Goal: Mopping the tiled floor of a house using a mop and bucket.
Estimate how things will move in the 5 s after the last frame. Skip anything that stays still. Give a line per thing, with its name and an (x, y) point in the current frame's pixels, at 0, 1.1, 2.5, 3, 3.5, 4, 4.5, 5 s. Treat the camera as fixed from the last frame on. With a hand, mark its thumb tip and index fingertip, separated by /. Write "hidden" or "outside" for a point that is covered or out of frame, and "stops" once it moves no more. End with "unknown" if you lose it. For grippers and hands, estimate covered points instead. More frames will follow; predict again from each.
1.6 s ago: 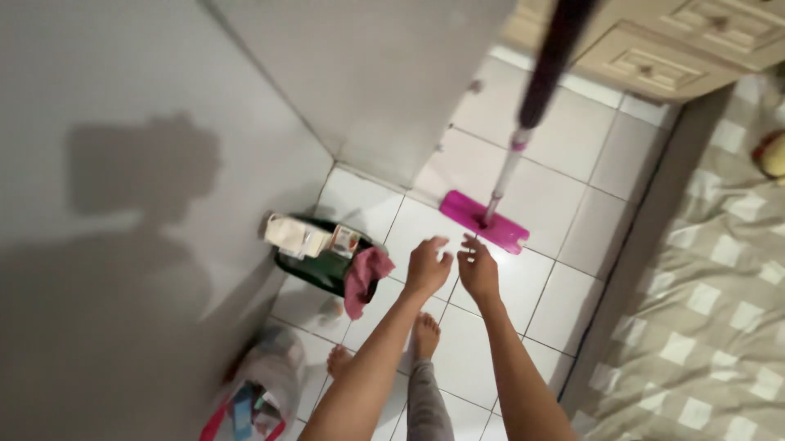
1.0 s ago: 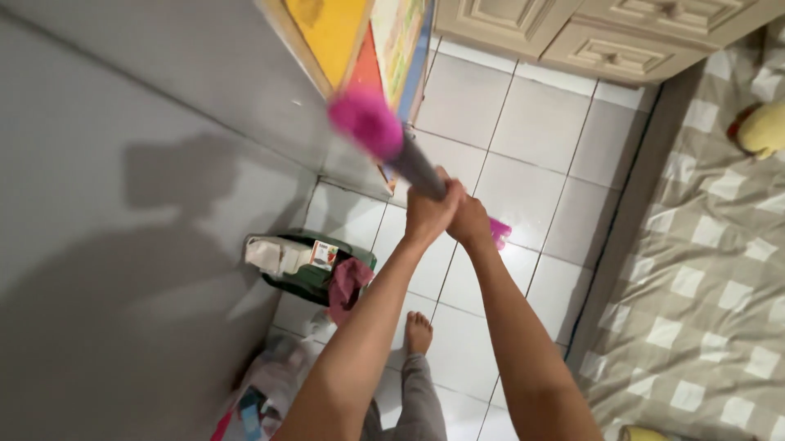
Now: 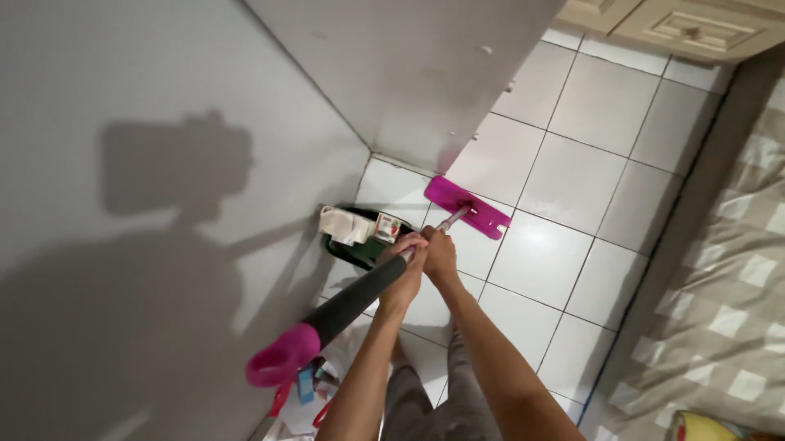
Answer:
pink flat mop with metal pole and black grip: (417, 247) (337, 238) (368, 245) (400, 281) (392, 291) (421, 289) (421, 298) (398, 324)
small white and orange printed box: (388, 228) (388, 228) (388, 228) (388, 228) (388, 228) (469, 228) (464, 224) (401, 226)
left hand: (425, 245)/(425, 244) (335, 235)/(338, 237) (372, 235)/(378, 234) (412, 270)/(416, 275) (429, 276)/(429, 269) (438, 269)/(440, 264) (432, 275)/(433, 268) (430, 297)/(425, 282)
right hand: (413, 243)/(420, 239) (337, 244)/(349, 239) (378, 247)/(390, 247) (410, 276)/(422, 277) (447, 266)/(442, 255) (470, 240)/(478, 240) (469, 229)/(475, 227) (413, 224)/(412, 222)

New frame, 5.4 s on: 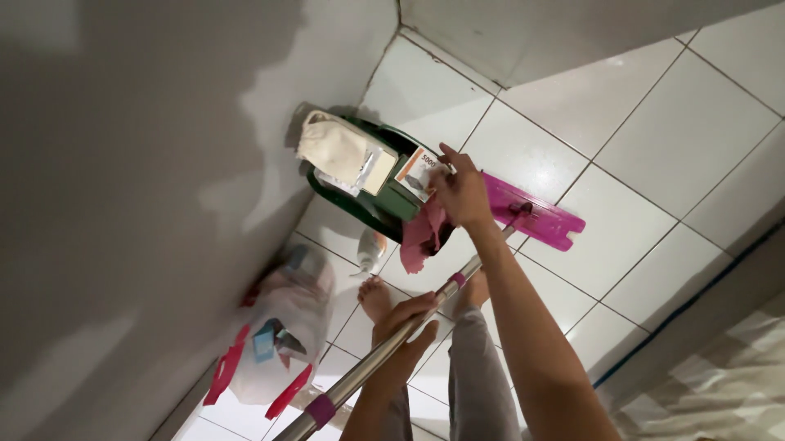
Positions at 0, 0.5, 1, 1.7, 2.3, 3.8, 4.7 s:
pink flat mop with metal pole and black grip: (374, 360) (373, 366) (350, 333) (331, 353) (363, 364) (368, 327) (368, 327)
small white and orange printed box: (422, 173) (422, 176) (422, 176) (422, 176) (422, 176) (422, 176) (452, 131)
green bag stuffed with boxes, a pouch and pink cloth: (378, 190) (378, 190) (378, 190) (378, 190) (378, 190) (382, 190) (410, 155)
left hand: (437, 324)/(434, 299) (431, 318)/(432, 301) (417, 300)/(415, 284) (358, 352)/(356, 329) (393, 364)/(381, 345) (380, 207)/(378, 207) (408, 176)/(402, 165)
right hand: (436, 172)/(441, 143) (484, 224)/(486, 215) (426, 286)/(415, 263) (370, 331)/(353, 320) (385, 351)/(377, 334) (452, 181)/(456, 163) (478, 141)/(478, 130)

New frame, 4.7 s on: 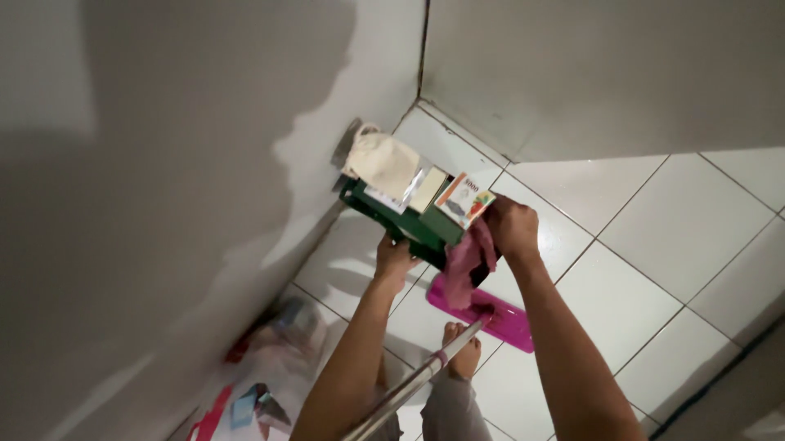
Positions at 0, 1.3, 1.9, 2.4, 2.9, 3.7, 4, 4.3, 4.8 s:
pink flat mop with metal pole and black grip: (399, 394) (399, 394) (323, 388) outside (272, 412) outside outside outside outside
small white and orange printed box: (465, 200) (485, 146) stops
green bag stuffed with boxes, a pouch and pink cloth: (420, 218) (434, 153) stops
left hand: (413, 235)/(407, 224) (403, 238)/(403, 214) (336, 356)/(346, 321) outside outside outside outside outside outside
right hand: (486, 208)/(486, 198) (496, 228)/(496, 214) (392, 423)/(367, 373) (358, 405)/(374, 395) (329, 331)/(351, 325) (238, 379)/(258, 372) (249, 408)/(269, 390) (296, 409)/(321, 399) (246, 385)/(263, 367)

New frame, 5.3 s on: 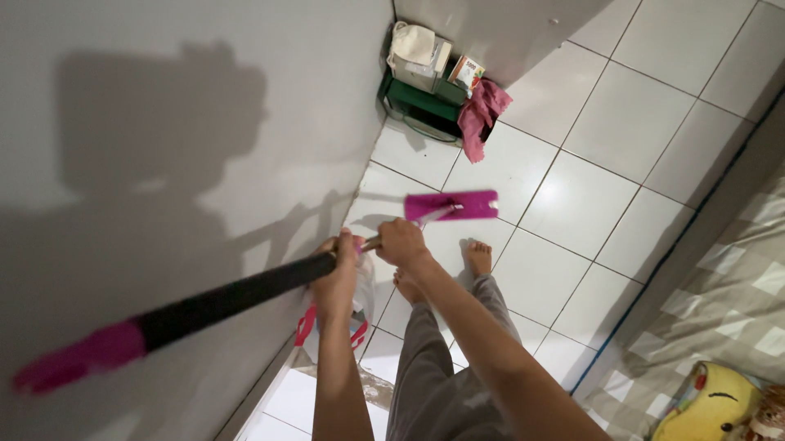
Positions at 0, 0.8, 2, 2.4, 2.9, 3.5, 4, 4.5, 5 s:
pink flat mop with metal pole and black grip: (362, 246) (373, 258) stops
translucent plastic bag with red handles: (350, 306) (350, 306) (350, 306) (350, 306) (328, 301) (325, 297) (334, 277) (351, 247) (359, 217)
left hand: (346, 232)/(360, 243) (379, 263)/(380, 249) (361, 367)/(359, 356) (350, 367)/(330, 361) (333, 345)/(319, 338) (330, 332)/(327, 327) (320, 313)/(311, 305) (326, 276)/(320, 268) (346, 241)/(341, 242)
right hand: (377, 247)/(384, 239) (410, 249)/(408, 245) (371, 331)/(365, 324) (317, 347)/(299, 340) (322, 336)/(319, 333) (333, 344)/(315, 335) (343, 323)/(319, 303) (358, 300)/(340, 290) (389, 212)/(378, 201)

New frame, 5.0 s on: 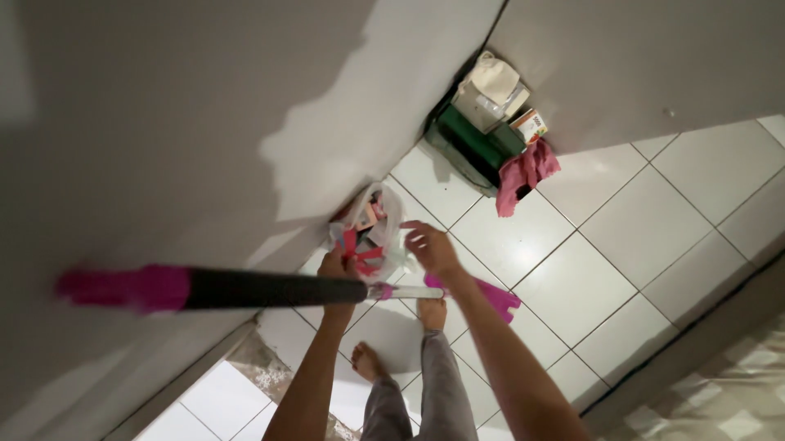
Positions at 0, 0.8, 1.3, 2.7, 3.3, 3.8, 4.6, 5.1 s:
translucent plastic bag with red handles: (368, 233) (417, 184) (432, 178) (436, 175) (436, 180) (434, 178) (427, 191) (427, 191)
white pump bottle: hidden hidden hidden hidden hidden (454, 231) (489, 218) (493, 218)
left hand: (352, 257)/(346, 256) (402, 213)/(402, 207) (418, 194)/(428, 185) (422, 184)/(422, 172) (429, 211)/(428, 176) (404, 195)/(410, 181) (419, 224)/(423, 201) (438, 251)/(447, 245)
right hand: (410, 244)/(403, 228) (405, 215)/(401, 202) (422, 197)/(426, 192) (434, 217)/(441, 213) (437, 212)/(441, 209) (440, 235)/(457, 233) (477, 216)/(486, 214) (468, 245)/(475, 236)

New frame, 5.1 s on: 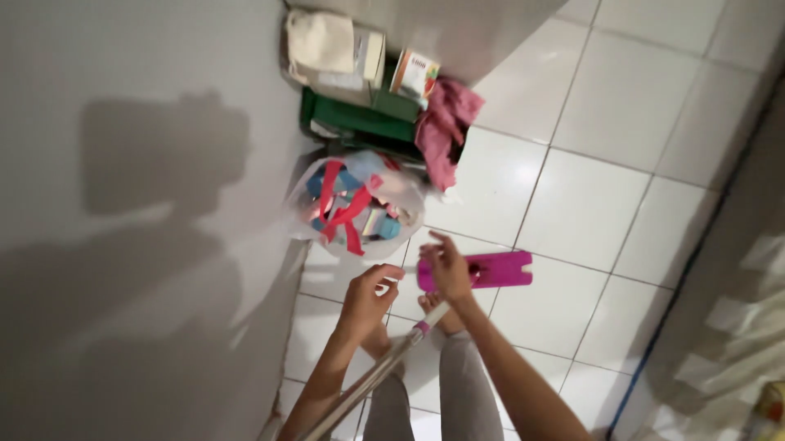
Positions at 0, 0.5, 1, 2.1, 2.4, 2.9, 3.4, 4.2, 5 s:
pink flat mop with metal pole and black grip: (374, 377) (374, 377) (366, 392) (577, 436) (617, 433) outside outside outside outside
left hand: (393, 283)/(398, 270) (368, 308)/(377, 292) outside outside outside outside outside outside outside
right hand: (429, 248)/(432, 231) (391, 404)/(373, 359) (391, 389)/(390, 375) (587, 402)/(586, 395) (624, 383)/(626, 390) outside outside outside/(596, 430) (697, 416)/(695, 418)

